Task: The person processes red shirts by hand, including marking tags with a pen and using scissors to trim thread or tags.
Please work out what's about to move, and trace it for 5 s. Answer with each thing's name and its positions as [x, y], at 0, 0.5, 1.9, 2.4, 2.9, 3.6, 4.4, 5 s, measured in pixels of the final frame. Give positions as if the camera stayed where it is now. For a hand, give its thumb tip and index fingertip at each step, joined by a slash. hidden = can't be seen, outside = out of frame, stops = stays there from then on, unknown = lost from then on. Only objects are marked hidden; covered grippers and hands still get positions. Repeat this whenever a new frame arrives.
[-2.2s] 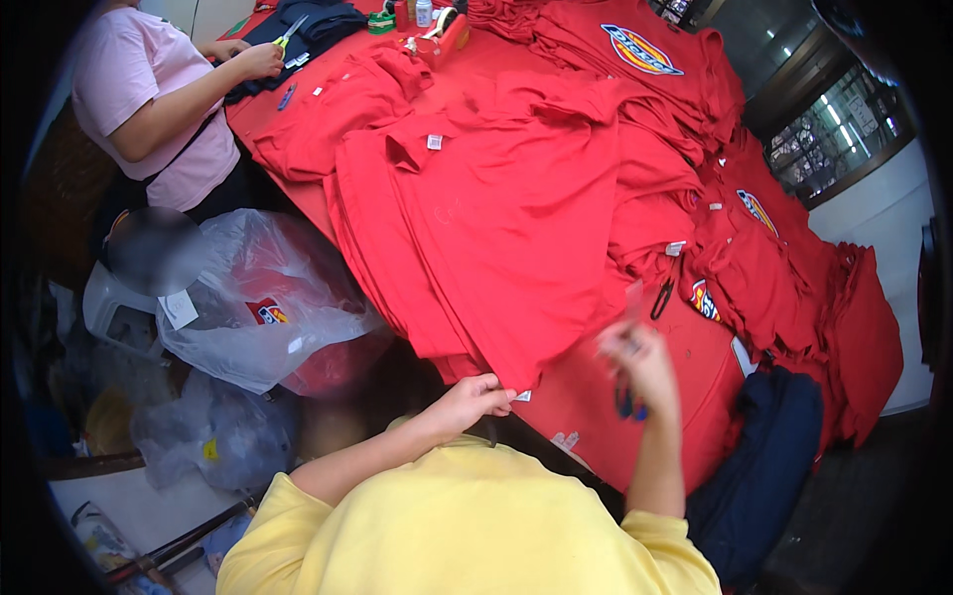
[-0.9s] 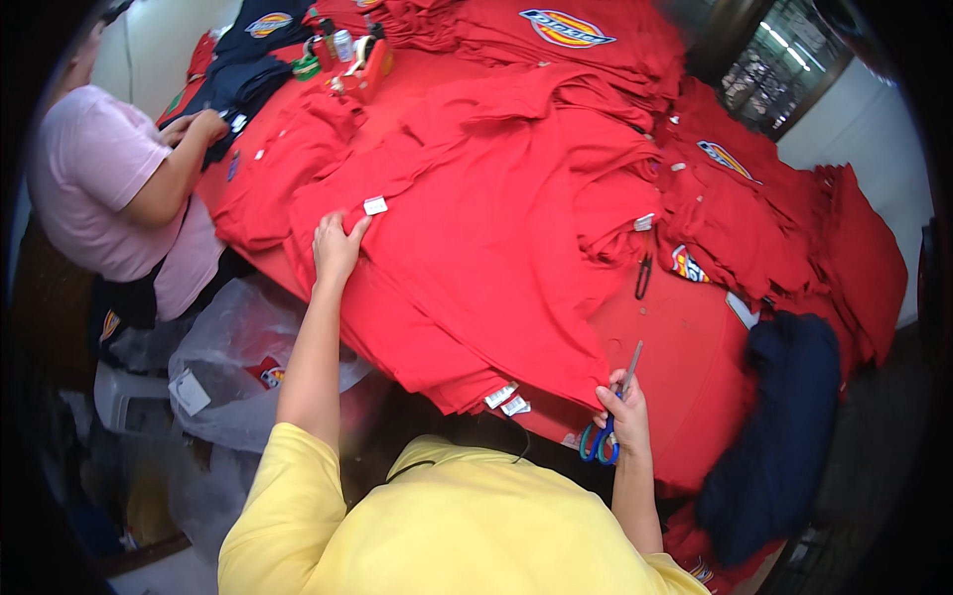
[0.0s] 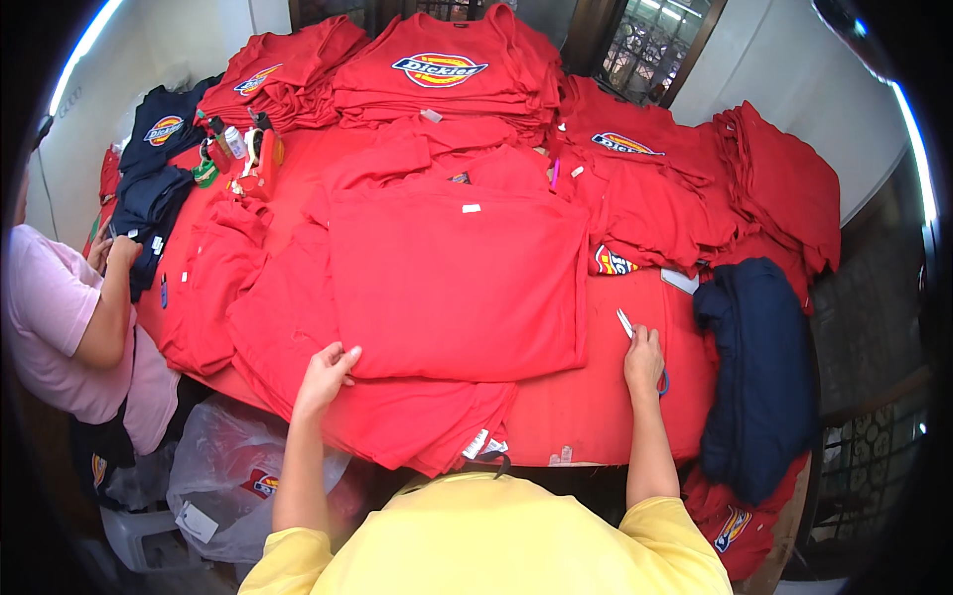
red T-shirt: [457, 283] [482, 209] [732, 268] [807, 126] [775, 179] stops
red T-shirt: [387, 409] [387, 409] [387, 409] [387, 409] [387, 409] [387, 409] [378, 348] [373, 361]
left hand: [358, 353]/[354, 348] [290, 190]/[311, 158] [608, 192]/[596, 180] [793, 104]/[793, 102] [741, 236]/[750, 214] [432, 389]/[426, 381] [304, 338]/[297, 333] [376, 506]/[372, 508]
right hand: [631, 333]/[638, 331] [675, 264]/[677, 270] [833, 228]/[831, 219] [879, 186]/[878, 179] [815, 230]/[832, 229] [620, 331]/[603, 310] [579, 344]/[571, 338] [335, 332]/[334, 290]

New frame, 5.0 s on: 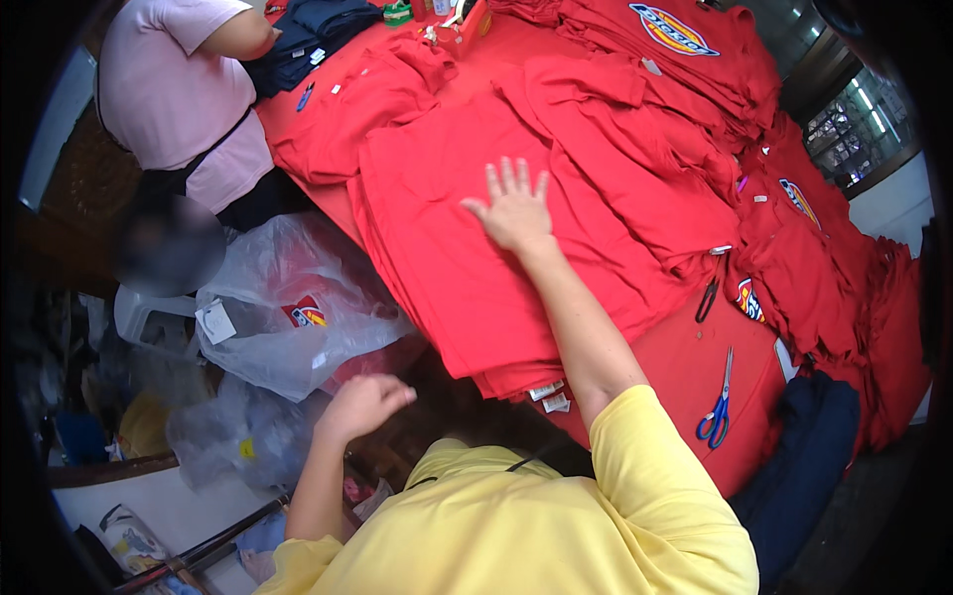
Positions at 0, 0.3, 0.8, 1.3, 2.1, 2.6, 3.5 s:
blue-handled scissors: [721, 402] [721, 402] [721, 402] [728, 406] [544, 403] [522, 399] [527, 402]
red T-shirt: [491, 253] [497, 267] [529, 274] [521, 252] [512, 230] stops
left hand: [406, 391]/[400, 391] [408, 328]/[406, 340] [396, 275]/[421, 284] [464, 343]/[467, 314] [471, 302]/[483, 287] [475, 330]/[487, 314] [484, 334]/[495, 319]
right hand: [470, 205]/[491, 167] [438, 427]/[433, 368] [677, 403]/[677, 397] [714, 425]/[733, 414] [542, 437]/[556, 401] [526, 434]/[545, 398] [526, 435]/[528, 398]

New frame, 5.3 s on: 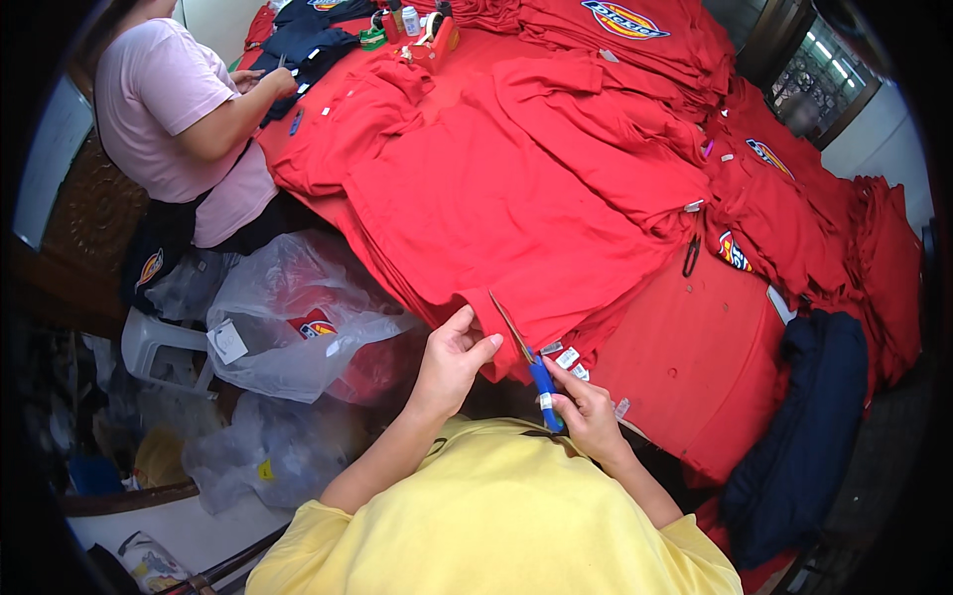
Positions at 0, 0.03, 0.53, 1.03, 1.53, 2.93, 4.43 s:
blue-handled scissors: [535, 366] [536, 367] [532, 364] [528, 361] [533, 312] [628, 277] [636, 354]
red T-shirt: [499, 216] [498, 215] [501, 217] [494, 218] [490, 236] [502, 197] [606, 163]
red T-shirt: hidden hidden hidden hidden hidden [461, 313] [498, 256]
left hand: [496, 333]/[497, 301] [494, 332]/[494, 300] [489, 328]/[489, 299] [476, 320]/[481, 293] [495, 356]/[488, 320] [386, 85]/[365, 64] [500, 350]/[506, 338]
right hand: [546, 404]/[547, 362] [546, 406]/[546, 365] [544, 404]/[542, 363] [544, 393]/[540, 353] [524, 357]/[541, 310] [630, 271]/[643, 237] [627, 368]/[643, 339]

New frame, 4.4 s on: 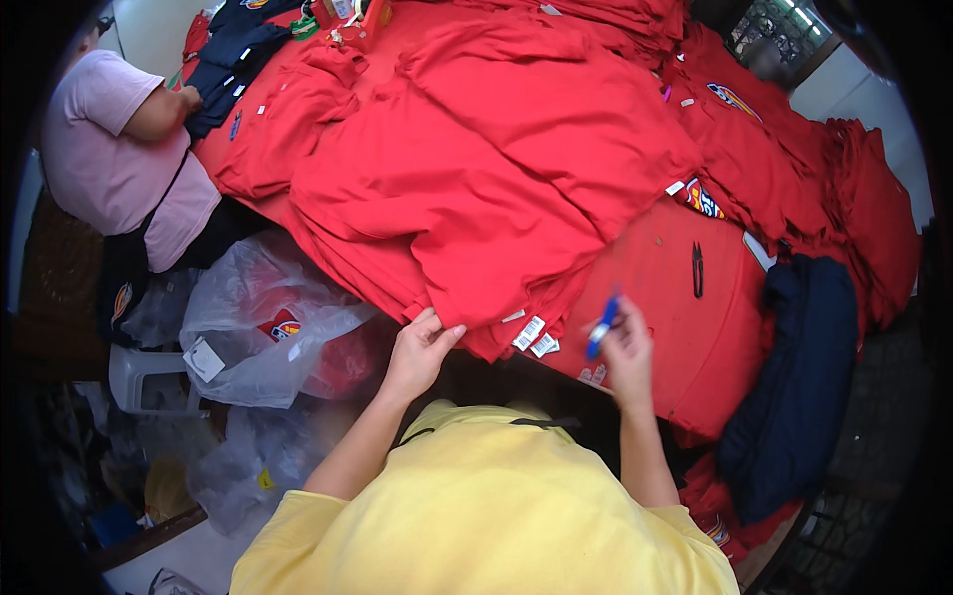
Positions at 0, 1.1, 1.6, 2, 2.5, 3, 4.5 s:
blue-handled scissors: [608, 317] [501, 344] [501, 341] [529, 316] [530, 316] [544, 318] [503, 304]
red T-shirt: [447, 231] [438, 204] [438, 204] [450, 214] [444, 214] [444, 225] [529, 109]
left hand: [461, 329]/[466, 316] [455, 294]/[463, 271] [460, 305]/[465, 275] [475, 340]/[471, 287] [411, 266]/[430, 259] [328, 210]/[342, 196] [433, 302]/[412, 319]
right hand: [600, 333]/[614, 300] [512, 381]/[518, 331] [515, 379]/[513, 333] [527, 360]/[534, 308] [521, 362]/[533, 313] [537, 361]/[548, 317] [522, 336]/[517, 298]

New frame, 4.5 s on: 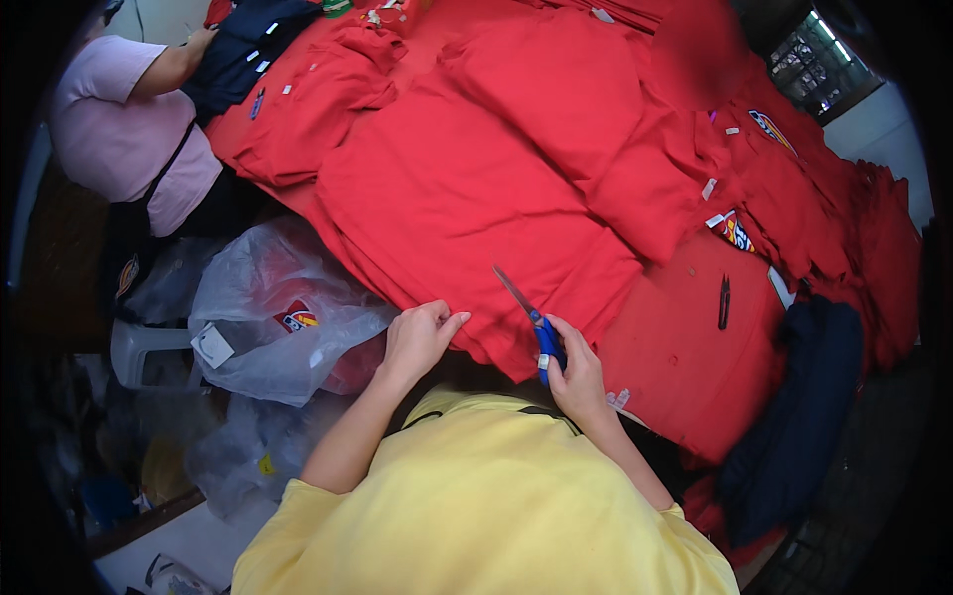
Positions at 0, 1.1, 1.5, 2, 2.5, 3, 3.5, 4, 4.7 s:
blue-handled scissors: [538, 323] [524, 345] [525, 344] [527, 350] [530, 349] [560, 311] [597, 346] [768, 227] [675, 281]
red T-shirt: [469, 231] [479, 215] [476, 211] [476, 210] [477, 212] [469, 217] [475, 226] [585, 107] [578, 121]
left hand: [466, 315]/[442, 328] [481, 291]/[485, 270] [488, 295]/[491, 273] [487, 299]/[490, 276] [496, 314]/[498, 285] [536, 364]/[541, 343] [342, 200]/[360, 191] outside unknown
right hand: [553, 356]/[553, 318] [535, 389]/[547, 340] [533, 384]/[545, 335] [538, 385]/[545, 339] [543, 381]/[547, 334] [551, 357]/[567, 309] [596, 390]/[602, 348] [765, 224]/[764, 215] [659, 303]/[671, 284]

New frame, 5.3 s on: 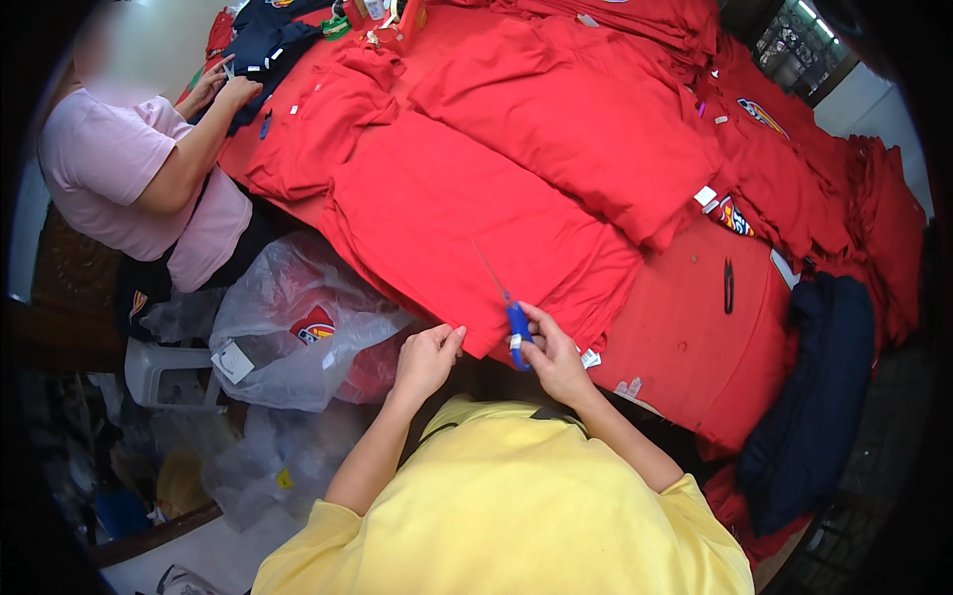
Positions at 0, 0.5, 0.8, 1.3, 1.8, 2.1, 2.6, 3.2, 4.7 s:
blue-handled scissors: [512, 309] [560, 313] [544, 354] [544, 354] [548, 350] [546, 353] [549, 357] [547, 354] [526, 350]
red T-shirt: [476, 231] [481, 232] [493, 227] [503, 225] [512, 222] [514, 222] [515, 226] [516, 226] [476, 234]
left hand: [462, 330]/[452, 352] [475, 290]/[480, 281] [477, 290]/[480, 277] [488, 295]/[493, 270] [504, 303]/[509, 278] [503, 297]/[503, 281] [514, 307]/[515, 285] [522, 323]/[516, 282] [487, 325]/[483, 291]
right hand: [522, 346]/[521, 309] [559, 355]/[564, 315] [551, 396]/[563, 348] [553, 399]/[566, 350] [557, 395]/[571, 346] [553, 398]/[572, 347] [558, 393]/[570, 347] [556, 393]/[558, 345] [544, 386]/[538, 338]

